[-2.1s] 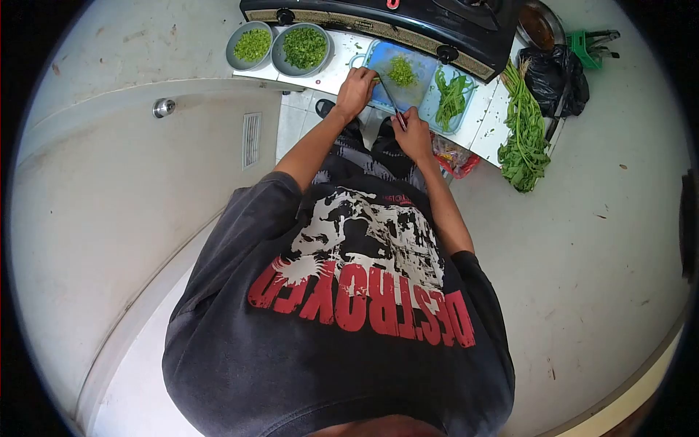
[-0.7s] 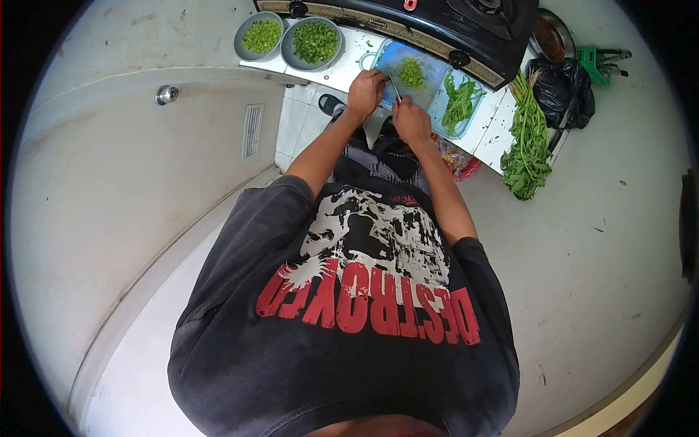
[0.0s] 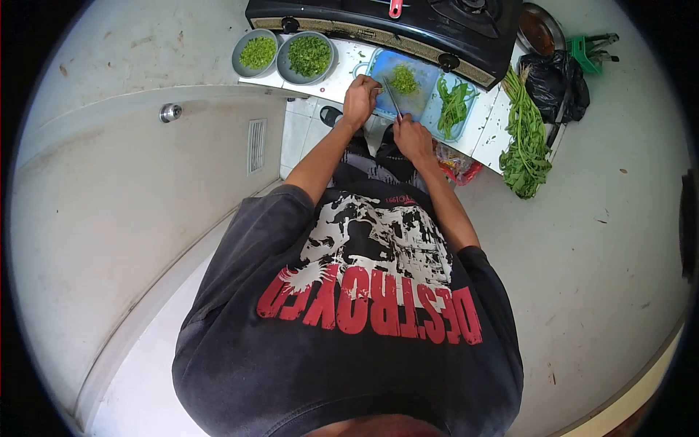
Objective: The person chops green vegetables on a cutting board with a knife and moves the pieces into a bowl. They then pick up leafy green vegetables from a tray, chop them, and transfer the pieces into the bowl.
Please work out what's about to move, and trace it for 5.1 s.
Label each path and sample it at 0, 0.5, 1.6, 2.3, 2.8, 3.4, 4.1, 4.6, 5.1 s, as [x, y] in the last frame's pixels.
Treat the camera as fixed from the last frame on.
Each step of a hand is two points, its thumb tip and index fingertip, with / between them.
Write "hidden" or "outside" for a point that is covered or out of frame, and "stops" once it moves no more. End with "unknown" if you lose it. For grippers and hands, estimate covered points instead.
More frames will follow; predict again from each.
right hand: [397, 123]/[407, 125] [387, 109]/[397, 112] [388, 114]/[397, 117] [389, 123]/[398, 126] [391, 121]/[400, 124] [384, 114]/[393, 117] [387, 120]/[397, 123] stops

